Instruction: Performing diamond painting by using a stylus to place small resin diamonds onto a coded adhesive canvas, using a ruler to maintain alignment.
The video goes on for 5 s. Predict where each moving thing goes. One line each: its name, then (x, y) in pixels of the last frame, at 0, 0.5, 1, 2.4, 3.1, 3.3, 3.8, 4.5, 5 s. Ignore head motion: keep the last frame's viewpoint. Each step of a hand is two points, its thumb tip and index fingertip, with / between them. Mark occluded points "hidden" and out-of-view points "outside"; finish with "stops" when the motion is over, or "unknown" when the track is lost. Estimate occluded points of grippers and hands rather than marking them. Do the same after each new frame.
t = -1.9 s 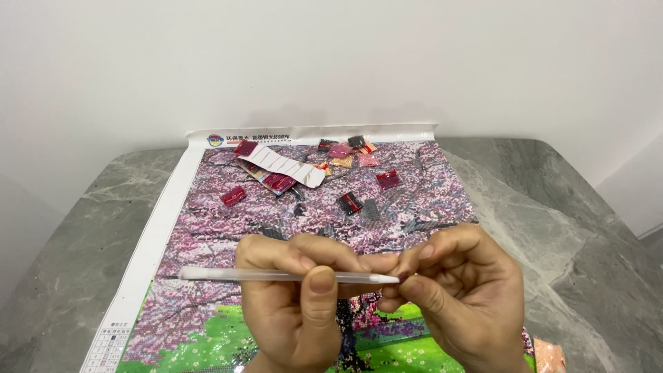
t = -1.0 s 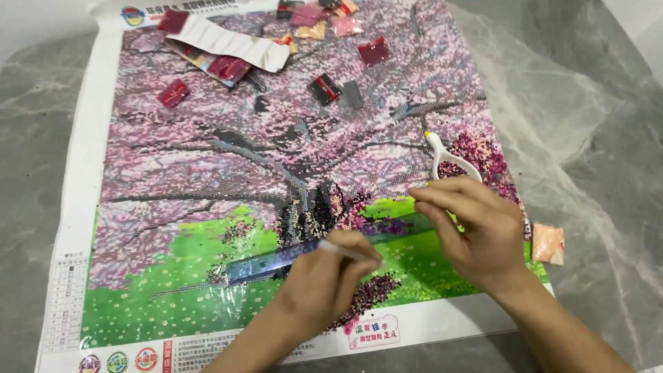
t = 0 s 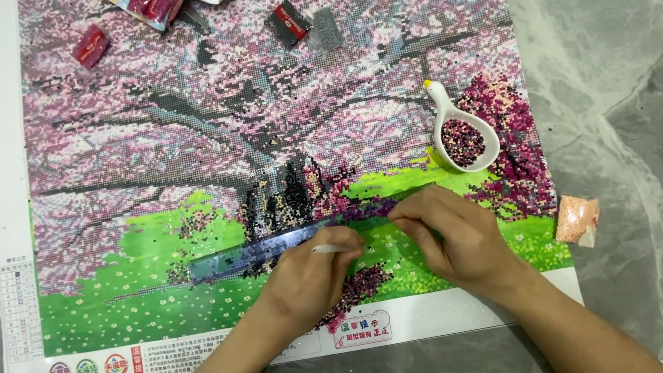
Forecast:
translucent white stylus pen: (337, 249) (327, 239) (338, 253) (344, 256) (345, 255) (345, 255) (326, 242) (313, 254) (343, 269)
left hand: (352, 251)/(351, 242) (347, 248)/(346, 237) (354, 255)/(352, 246) (360, 255)/(357, 248) (363, 255)/(358, 249) (364, 257)/(358, 247) (347, 248)/(342, 238) (341, 259)/(336, 252) (362, 264)/(357, 258)
right hand: (399, 218)/(394, 217) (401, 218)/(394, 215) (393, 221)/(391, 214) (381, 231)/(387, 215) (382, 231)/(388, 215) (382, 231)/(388, 215) (377, 246)/(383, 225) (376, 282)/(376, 256) (409, 225)/(411, 217)

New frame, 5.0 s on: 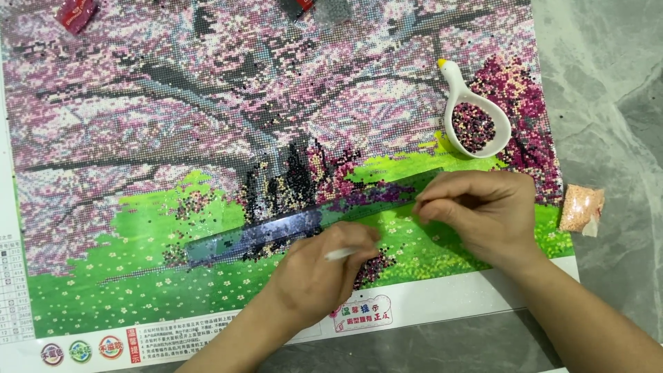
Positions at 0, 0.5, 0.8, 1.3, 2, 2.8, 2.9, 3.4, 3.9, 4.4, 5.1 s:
translucent white stylus pen: (349, 252) (364, 258) (365, 256) (332, 225) (216, 202) (277, 193) (278, 193) (289, 195) (285, 192) (285, 194) (258, 213)
transparent blue ruler: (316, 219) (316, 219) (316, 219) (316, 219) (310, 215) (314, 232) stops
left hand: (369, 248)/(364, 242) (360, 244)/(373, 246) (353, 248)/(371, 242) (358, 236)/(354, 224) (245, 201)/(249, 191) (295, 192)/(289, 181) (297, 191)/(290, 181) (302, 189)/(297, 182) (300, 188)/(295, 181) (302, 189)/(297, 183) (288, 211)/(295, 205)
right hand: (418, 209)/(420, 201) (410, 209)/(408, 202) (407, 210)/(408, 204) (406, 209)/(406, 202) (347, 240)/(349, 232) (352, 244)/(355, 235) (353, 244)/(357, 234) (355, 243)/(358, 232) (356, 243)/(359, 231) (356, 244)/(360, 231) (363, 253)/(365, 238)

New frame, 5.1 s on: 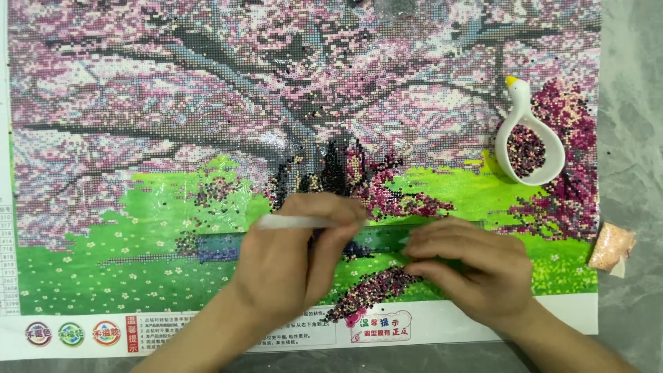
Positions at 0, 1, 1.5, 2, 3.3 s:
translucent white stylus pen: (311, 222) (357, 298) (318, 280) (301, 197) (290, 184)
left hand: (346, 224)/(351, 217) (388, 306)/(398, 298) (362, 287)/(366, 281) (325, 208)/(318, 196) (323, 194)/(317, 187)
right hand: (405, 273)/(408, 257) (438, 323)/(431, 299) (441, 305)/(433, 286) (413, 286)/(410, 273) (408, 285)/(409, 268)

